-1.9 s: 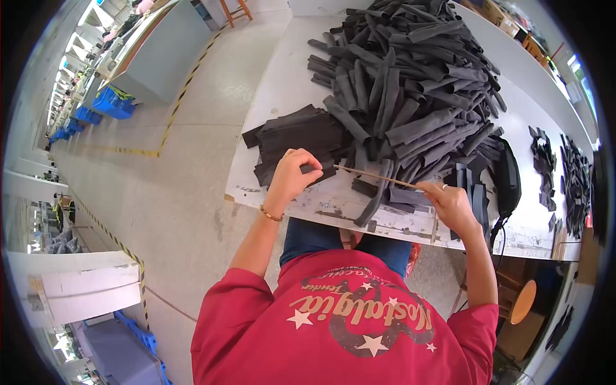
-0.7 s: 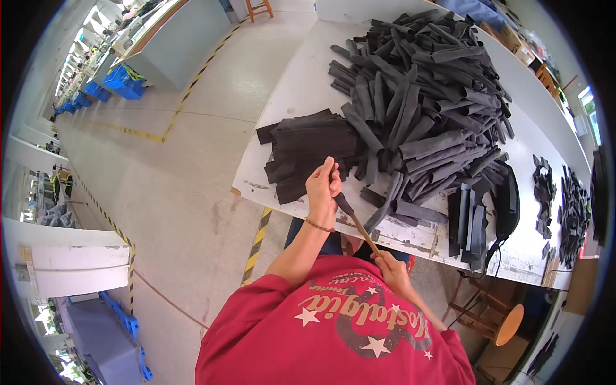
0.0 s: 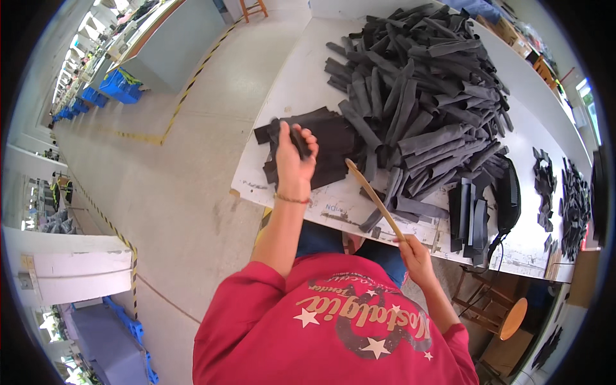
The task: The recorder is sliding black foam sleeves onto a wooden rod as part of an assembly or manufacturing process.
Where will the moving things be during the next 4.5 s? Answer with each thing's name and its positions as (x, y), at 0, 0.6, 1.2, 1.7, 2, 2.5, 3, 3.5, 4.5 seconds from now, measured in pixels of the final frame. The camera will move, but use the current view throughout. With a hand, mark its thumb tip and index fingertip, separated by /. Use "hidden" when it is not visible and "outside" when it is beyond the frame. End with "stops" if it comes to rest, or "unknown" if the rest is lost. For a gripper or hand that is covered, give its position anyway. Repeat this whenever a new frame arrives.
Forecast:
wooden rod: (377, 203) (363, 162) (351, 206) (356, 200) (345, 206) (360, 211) (371, 222) (375, 252) (409, 130)
dark gray sleeve: (299, 142) (370, 176) (340, 179) (340, 170) (324, 170) (337, 175) (336, 148) (291, 113) (376, 197)
left hand: (281, 123)/(294, 129) (361, 176)/(376, 190) (331, 155)/(346, 166) (332, 154)/(345, 152) (318, 146)/(324, 146) (320, 150)/(340, 157) (280, 131)/(293, 136) (291, 104)/(298, 110) (377, 175)/(378, 177)
right hand: (400, 247)/(394, 246) (369, 211)/(363, 210) (366, 243)/(366, 247) (374, 238)/(372, 245) (364, 250)/(364, 251) (380, 250)/(379, 256) (397, 261)/(396, 269) (396, 268)/(395, 274) (385, 190)/(387, 190)

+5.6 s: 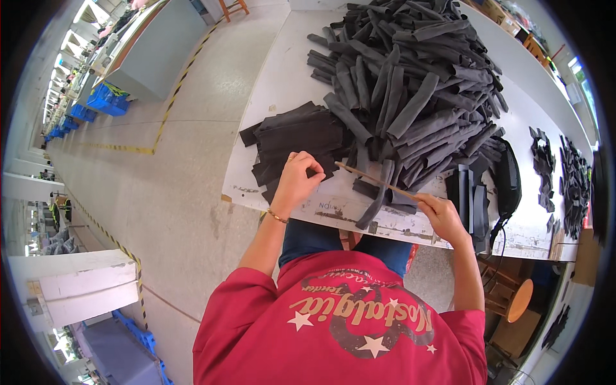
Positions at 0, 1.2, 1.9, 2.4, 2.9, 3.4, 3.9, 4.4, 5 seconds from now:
wooden rod: (383, 183) (384, 194) (383, 195) (384, 195) (382, 200) (331, 187) (342, 205) (354, 201) (360, 155)
dark gray sleeve: (303, 177) (304, 180) (306, 182) (306, 182) (311, 185) (328, 186) (331, 193) (329, 167) (337, 178)
left hand: (322, 177)/(319, 173) (321, 186)/(320, 171) (321, 186)/(322, 173) (321, 184)/(322, 171) (329, 188)/(332, 174) (307, 165)/(309, 158) (309, 152)/(316, 156) (306, 169)/(317, 168) (317, 144)/(323, 157)
right hand: (421, 205)/(418, 197) (426, 212)/(424, 204) (429, 214)/(426, 205) (429, 215)/(426, 207) (422, 215)/(418, 206) (363, 215)/(363, 219) (364, 241)/(360, 238) (382, 239)/(376, 239) (371, 219)/(376, 206)

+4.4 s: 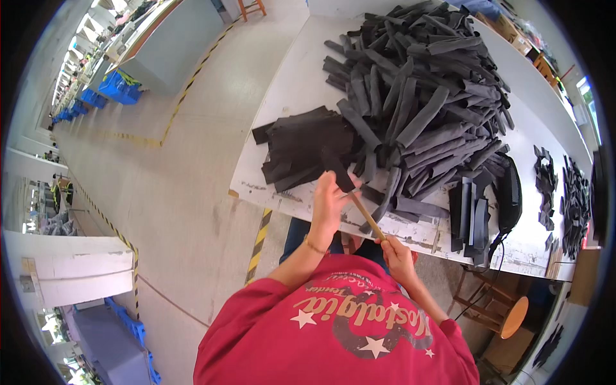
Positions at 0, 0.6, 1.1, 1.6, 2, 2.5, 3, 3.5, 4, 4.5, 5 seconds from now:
wooden rod: (359, 205) (368, 161) (362, 151) (393, 136) (446, 91) (466, 94) (395, 189) (348, 186) (339, 185) (349, 214) (346, 214)
dark gray sleeve: (337, 170) (344, 182) (335, 183) (358, 212) (393, 187) (428, 131) stops
dark gray sleeve: hidden hidden hidden hidden hidden (310, 174) (308, 175) (353, 189) (338, 184) (335, 195) (324, 176)
left hand: (315, 170)/(325, 170) (327, 147)/(333, 160) (314, 148)/(320, 157) (330, 148)/(353, 144) (376, 218)/(373, 231) (332, 175)/(330, 170) (322, 178)/(319, 174) (365, 196)/(369, 188) (321, 165)/(329, 164) (312, 150)/(324, 159) (311, 152)/(321, 163)
right hand: (384, 244)/(378, 245) (375, 223)/(381, 211) (365, 212)/(367, 204) (389, 207)/(386, 209) (427, 146)/(422, 154) (468, 140)/(468, 134) (437, 213)/(435, 203) (382, 214)/(378, 202) (358, 222)/(359, 226) (375, 252)/(371, 252) (373, 256)/(369, 254)

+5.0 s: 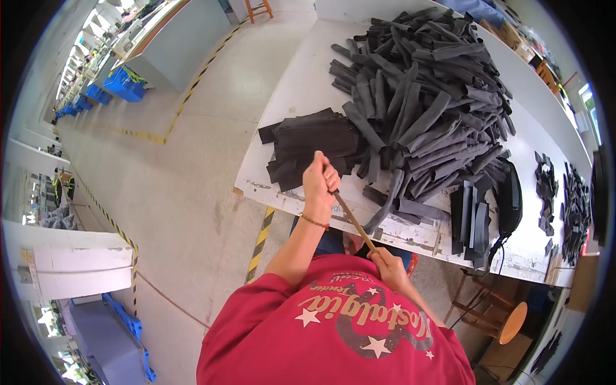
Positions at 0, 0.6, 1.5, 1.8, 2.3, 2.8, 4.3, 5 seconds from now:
wooden rod: (349, 214) (355, 227) (389, 129) (378, 134) (392, 135) (407, 124) (479, 102) (421, 142)
dark gray sleeve: (329, 176) (325, 176) (371, 194) (371, 195) (361, 185) (383, 192) (449, 137) (437, 140)
left hand: (317, 152)/(327, 162) (310, 152)/(320, 162) (371, 182)/(374, 180) (363, 170)/(369, 176) (358, 161)/(367, 168) (380, 199)/(381, 209) (445, 121)/(439, 124) (332, 155)/(331, 152)
right hand: (375, 256)/(371, 255) (381, 270)/(377, 271) (382, 196)/(383, 199) (379, 195)/(385, 201) (380, 195)/(382, 196) (397, 178)/(399, 188) (465, 139)/(461, 143) (443, 183)/(444, 176)

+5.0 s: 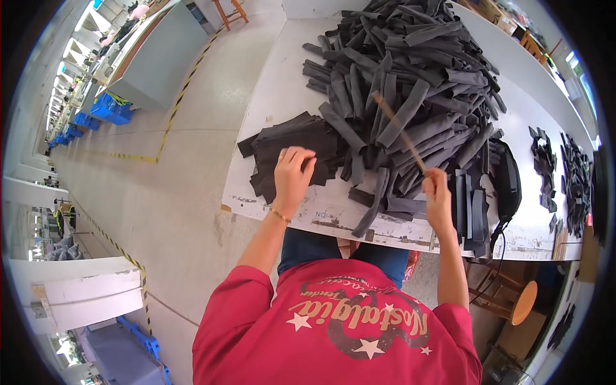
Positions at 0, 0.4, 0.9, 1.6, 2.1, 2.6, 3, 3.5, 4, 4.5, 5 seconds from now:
wooden rod: (403, 136) (374, 168) (332, 159) (330, 203) (346, 203) (396, 187) (374, 133) (411, 96) (395, 105) (453, 92) (376, 165)
dark gray sleeve: (296, 157) (296, 149) (330, 162) (315, 186) (328, 178) (336, 186) (358, 188) (392, 161) (381, 185) (416, 139) (414, 136)
left hand: (311, 162)/(309, 160) (310, 151)/(307, 148) (346, 178)/(342, 168) (298, 152)/(305, 157) (296, 161)/(312, 161) (291, 147)/(299, 149) (335, 164)/(338, 151) (352, 192)/(354, 191) (362, 179)/(365, 174) (324, 152)/(320, 149) (310, 153)/(307, 150)
right hand: (431, 177)/(431, 169) (411, 194)/(411, 185) (370, 193)/(365, 181) (353, 237)/(351, 238) (367, 237)/(364, 241) (381, 247)/(384, 239) (368, 191)/(369, 196) (407, 159)/(408, 170) (397, 171)/(399, 178) (446, 140)/(449, 139) (420, 189)/(418, 177)

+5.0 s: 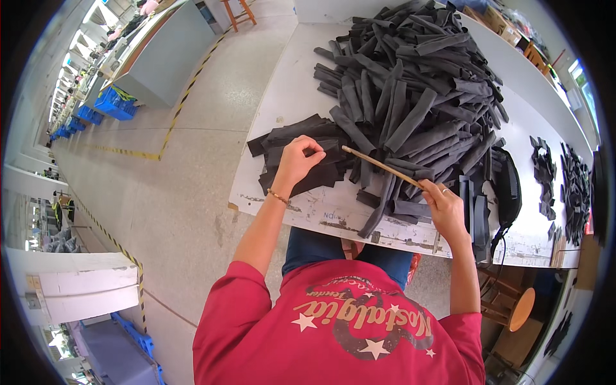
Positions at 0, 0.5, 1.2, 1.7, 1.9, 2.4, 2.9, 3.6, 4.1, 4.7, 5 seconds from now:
wooden rod: (387, 168) (368, 172) (344, 168) (355, 200) (352, 212) (347, 218) (361, 220) (340, 176) (384, 133) (463, 92) (447, 123)
dark gray sleeve: (308, 154) (324, 159) (342, 174) (346, 183) (341, 185) (324, 178) (345, 181) (341, 206) (367, 220) (414, 145) (412, 142)
left hand: (322, 154)/(319, 151) (350, 165)/(346, 162) (332, 154)/(341, 154) (339, 152)/(344, 157) (323, 144)/(332, 148) (311, 157)/(323, 164) (334, 163)/(350, 171) (326, 155)/(330, 166) (368, 194)/(373, 199) (350, 196)/(351, 199) (336, 140)/(333, 133)
right hand: (428, 193)/(426, 181) (408, 191)/(406, 181) (367, 208)/(367, 208) (369, 243)/(369, 246) (369, 252)/(368, 255) (372, 257)/(371, 260) (380, 258)/(379, 263) (355, 233)/(356, 225) (384, 197)/(388, 202) (452, 133)/(453, 138) (449, 173)/(453, 168)

